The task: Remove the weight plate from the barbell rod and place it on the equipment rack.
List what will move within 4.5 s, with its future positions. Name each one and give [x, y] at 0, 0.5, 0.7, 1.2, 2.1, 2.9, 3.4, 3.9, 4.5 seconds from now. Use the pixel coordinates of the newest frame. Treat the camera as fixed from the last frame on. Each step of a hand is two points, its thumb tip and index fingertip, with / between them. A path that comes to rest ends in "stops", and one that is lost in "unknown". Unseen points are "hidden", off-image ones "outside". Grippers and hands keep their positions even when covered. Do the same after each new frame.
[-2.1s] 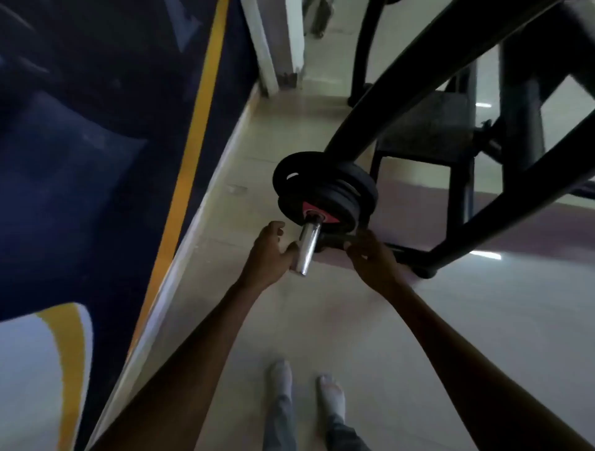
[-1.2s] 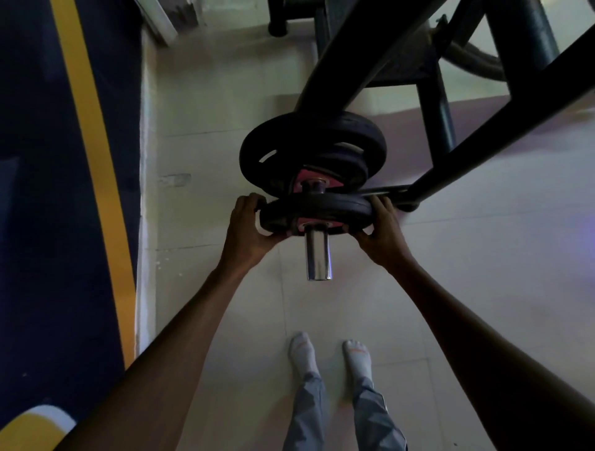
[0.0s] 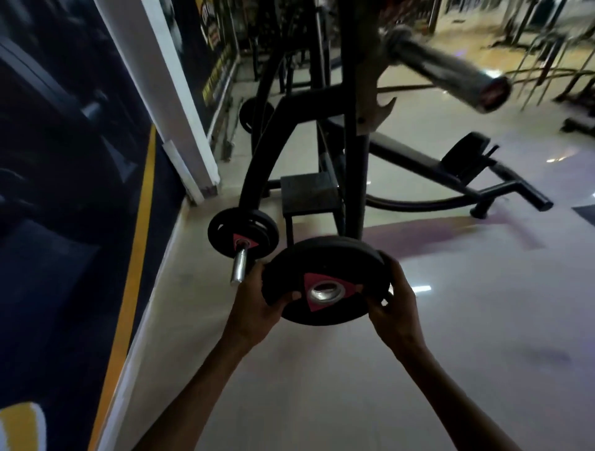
small black weight plate with pink triangle: [326, 284] [453, 254] [496, 199] [483, 102] [399, 54] [393, 45] stops
left hand: [300, 292]/[284, 262] [429, 270]/[395, 218] [471, 209]/[449, 159] [509, 86]/[452, 50] [388, 51]/[372, 5] [349, 135]/[330, 122] [230, 275]/[221, 264] [212, 265]/[208, 255] [224, 246]/[215, 230]
right hand: [363, 292]/[373, 255] [531, 267]/[576, 204] [590, 199]/outside [562, 98]/[594, 28] [436, 44]/[448, 15] [407, 138]/[407, 136] [285, 240]/[287, 223] [252, 250]/[254, 235] [255, 239]/[261, 222]

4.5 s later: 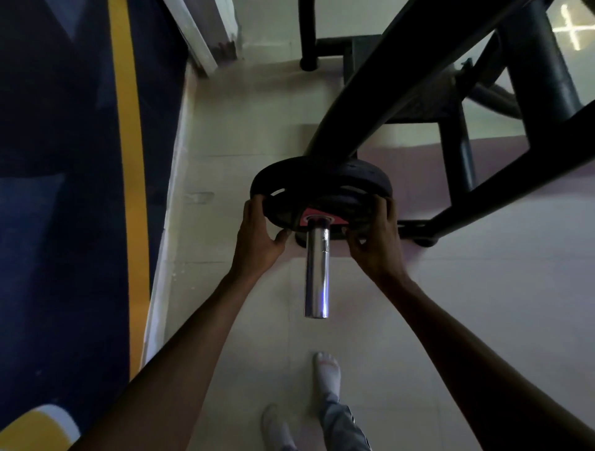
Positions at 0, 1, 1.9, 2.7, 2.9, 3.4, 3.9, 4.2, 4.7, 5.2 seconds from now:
small black weight plate with pink triangle: [321, 212] [320, 338] hidden hidden hidden hidden hidden hidden hidden hidden
left hand: [287, 234]/[267, 197] [294, 354]/[276, 342] unknown
right hand: [352, 229]/[370, 194] [353, 349]/[359, 329] unknown

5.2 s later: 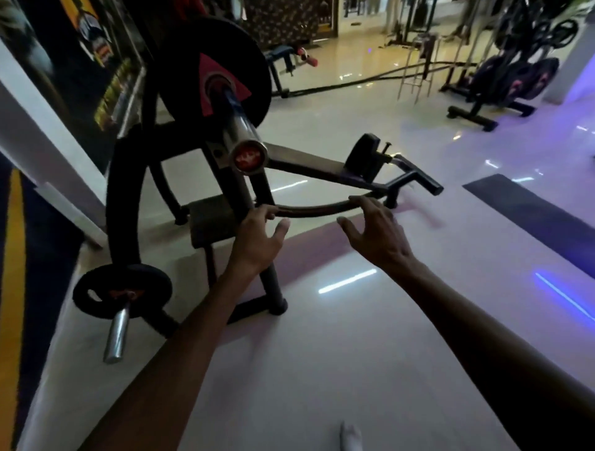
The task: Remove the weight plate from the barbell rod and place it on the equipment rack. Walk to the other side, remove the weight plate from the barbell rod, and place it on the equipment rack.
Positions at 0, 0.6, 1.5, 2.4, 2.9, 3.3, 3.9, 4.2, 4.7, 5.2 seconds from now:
left hand: [288, 220]/[280, 212] [504, 249]/[479, 230] [561, 141]/[544, 133] [522, 71]/[513, 70] [475, 51]/[466, 51] [437, 40]/[428, 41] [375, 36]/[368, 37] [348, 34]/[341, 35] [303, 33]/[297, 35] [261, 38]/[255, 40]
right hand: [340, 220]/[351, 199] [569, 264]/[584, 250] outside [545, 70]/[548, 67] [492, 48]/[493, 46] [451, 38]/[450, 37] [384, 31]/[381, 30] [355, 30]/[352, 28] [305, 28]/[300, 27] [260, 34]/[254, 33]

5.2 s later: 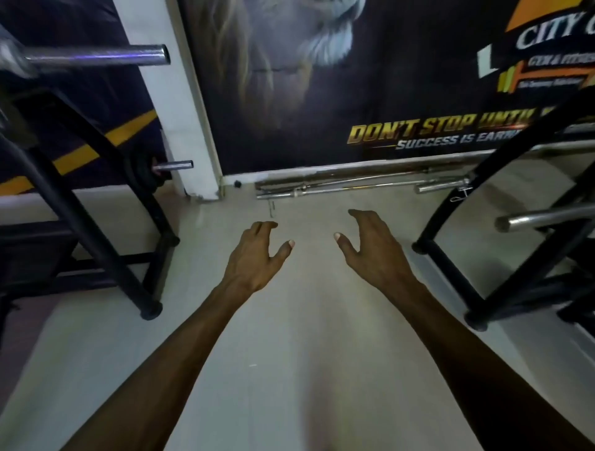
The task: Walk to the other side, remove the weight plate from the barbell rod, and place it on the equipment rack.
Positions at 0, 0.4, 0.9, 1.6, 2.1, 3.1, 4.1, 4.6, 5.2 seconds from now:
small black weight plate with pink triangle: [152, 169] [152, 169] [152, 169] [152, 169] [151, 170] [180, 178] [199, 129] [186, 82] [148, 74]
left hand: [291, 240]/[276, 222] [269, 170]/[253, 164] [226, 130]/[212, 135] [173, 131]/[164, 137] [155, 160]/[146, 161] [181, 166]/[175, 170] [210, 115]/[203, 116] [213, 65]/[200, 58] [184, 49]/[162, 48]
right hand: [338, 234]/[351, 212] [295, 154]/[300, 139] [248, 114]/[247, 106] [181, 108]/[179, 106] [158, 145]/[153, 145] [185, 160]/[181, 157] [210, 105]/[197, 96] [206, 57]/[191, 49] [172, 54]/[158, 37]

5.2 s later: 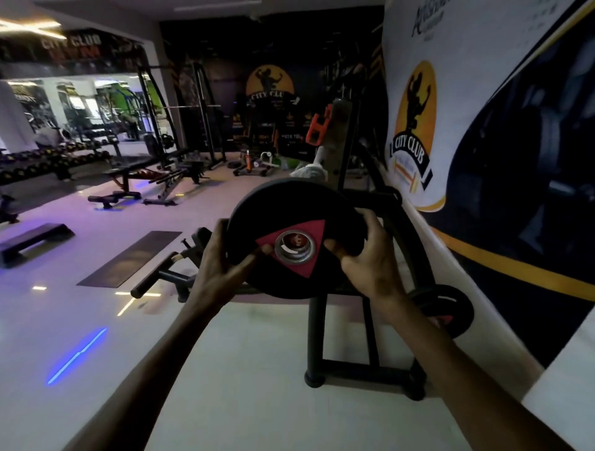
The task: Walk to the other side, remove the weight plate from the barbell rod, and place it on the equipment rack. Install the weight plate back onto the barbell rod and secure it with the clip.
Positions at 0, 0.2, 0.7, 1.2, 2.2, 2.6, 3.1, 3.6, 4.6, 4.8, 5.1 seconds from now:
small black weight plate with pink triangle: [296, 241] [299, 233] [307, 197] [312, 181] [312, 175] stops
small black weight plate with pink triangle: [441, 316] [441, 316] [441, 316] [441, 316] [441, 316] [441, 316] [437, 314] [433, 324] [473, 416] [470, 416] [455, 398]
left hand: [269, 247]/[250, 226] [271, 236]/[256, 216] [291, 198]/[271, 170] [299, 179]/[285, 155] [351, 271]/[343, 266] [430, 308]/[423, 303] [432, 316]/[422, 304] [430, 329]/[412, 308] [460, 412]/[450, 402] [455, 416]/[445, 398] [431, 411]/[426, 395]
right hand: [328, 244]/[347, 215] [330, 237]/[349, 209] [327, 195]/[346, 164] [329, 178]/[346, 156] [393, 260]/[397, 261] [474, 301]/[473, 304] [465, 314]/[468, 309] [456, 327]/[460, 313] [504, 420]/[513, 408] [507, 420]/[512, 400] [499, 409]/[507, 375]

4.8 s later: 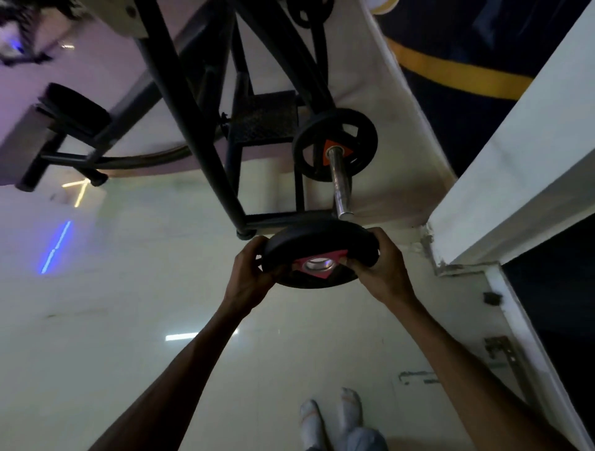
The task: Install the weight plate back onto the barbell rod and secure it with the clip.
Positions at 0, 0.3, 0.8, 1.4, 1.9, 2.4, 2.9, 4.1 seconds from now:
small black weight plate with pink triangle: [319, 256] [261, 259] outside outside outside outside outside outside
left hand: [288, 265]/[279, 248] [209, 281]/[197, 266] outside outside outside outside outside outside
right hand: [341, 258]/[356, 235] [286, 265]/[304, 221] outside outside outside outside outside outside

